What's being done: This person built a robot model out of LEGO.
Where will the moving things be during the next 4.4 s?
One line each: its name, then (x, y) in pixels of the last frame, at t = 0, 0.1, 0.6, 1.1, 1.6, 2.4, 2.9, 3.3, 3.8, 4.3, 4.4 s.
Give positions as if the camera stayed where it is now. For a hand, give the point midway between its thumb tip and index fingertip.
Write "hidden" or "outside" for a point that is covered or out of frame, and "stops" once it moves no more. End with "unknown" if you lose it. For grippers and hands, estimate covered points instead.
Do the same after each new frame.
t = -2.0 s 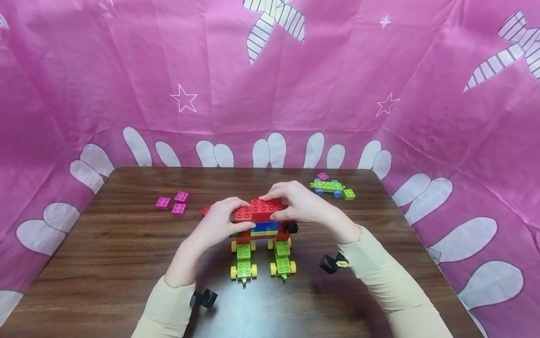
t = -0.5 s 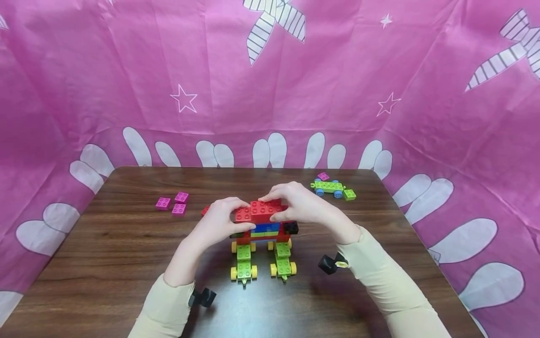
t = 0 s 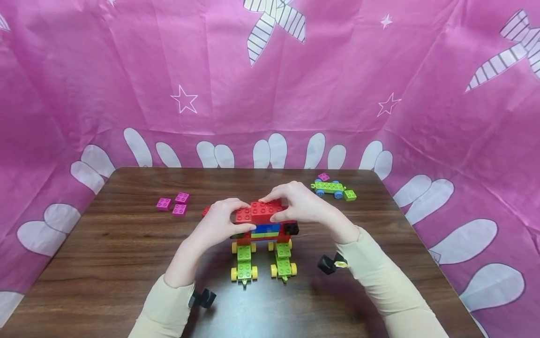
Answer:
left hand: (258, 220) (258, 220) (258, 220) (258, 220) (259, 220) (258, 220) (259, 220) (258, 220) (252, 216) (216, 201) (209, 198)

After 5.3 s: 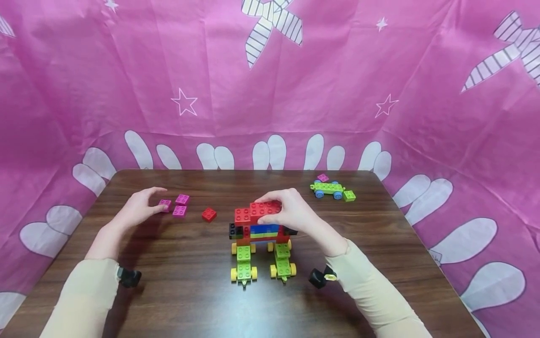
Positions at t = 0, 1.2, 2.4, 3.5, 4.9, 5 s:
pink square LEGO brick: (165, 204) (164, 203) (168, 192) (220, 199) (232, 211) (232, 211)
left hand: (169, 199) (171, 205) (175, 192) (231, 201) (243, 214) (243, 214)

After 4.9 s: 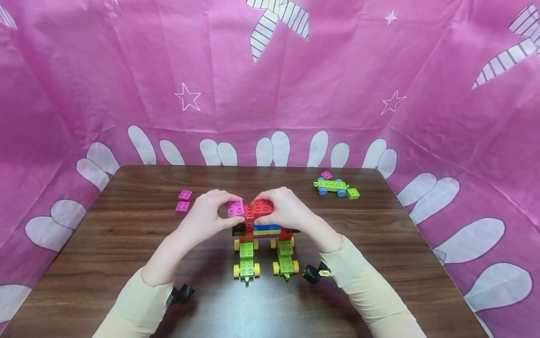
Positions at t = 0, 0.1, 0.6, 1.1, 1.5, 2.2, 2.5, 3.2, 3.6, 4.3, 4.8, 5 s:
left hand: (246, 212) (246, 212) (246, 211) (248, 212) (248, 214) (248, 215) (248, 215) (242, 213) (222, 199) (193, 195) (187, 207) (187, 207)
right hand: (258, 216) (258, 216) (258, 216) (258, 216) (258, 216) (258, 216) (258, 217) (257, 215) (252, 207) (242, 210) stops

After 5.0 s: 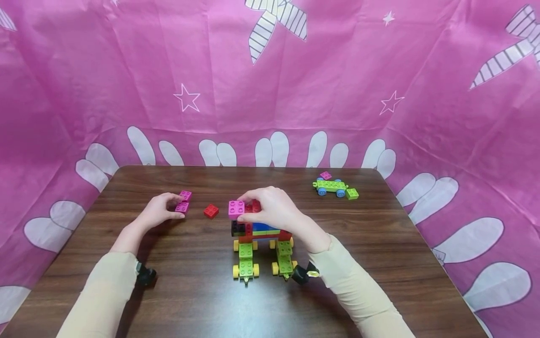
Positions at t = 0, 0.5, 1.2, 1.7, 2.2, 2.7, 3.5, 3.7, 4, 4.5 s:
pink square LEGO brick: (181, 207) (182, 208) (183, 210) (182, 210) (183, 211) (195, 200) (215, 194) (219, 196) (225, 201) (229, 205)
left hand: (186, 208) (188, 209) (187, 212) (188, 212) (188, 214) (202, 203) (225, 198) (229, 201) (234, 206) (238, 210)

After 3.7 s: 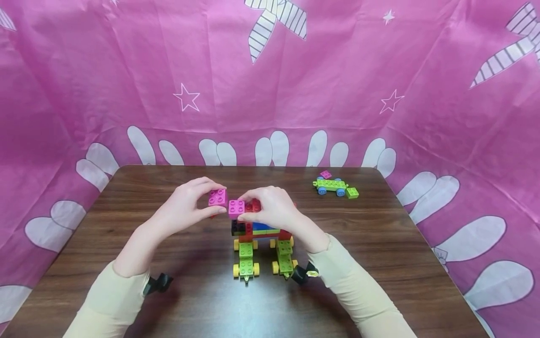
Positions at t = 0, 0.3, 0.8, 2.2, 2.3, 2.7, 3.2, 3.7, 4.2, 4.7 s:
pink square LEGO brick: (218, 197) (222, 201) (226, 205) stops
left hand: (228, 201) (234, 206) (238, 210) stops

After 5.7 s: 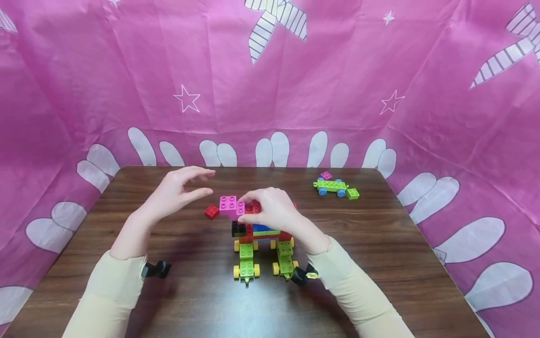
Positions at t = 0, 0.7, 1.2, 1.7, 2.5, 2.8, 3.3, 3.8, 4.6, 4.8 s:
pink square LEGO brick: (185, 196) (185, 196) (185, 196) (186, 196) (185, 197) (184, 197) (182, 199) (187, 187) (211, 164) (227, 164)
left hand: (215, 184) (196, 185) (194, 193) (193, 197) (188, 197) (188, 197) (185, 198) (188, 189) (214, 165) (231, 165)
right hand: (243, 212) (244, 213) (243, 213) (243, 213) (243, 214) (243, 213) (243, 212) (247, 206) (274, 197) (286, 191)

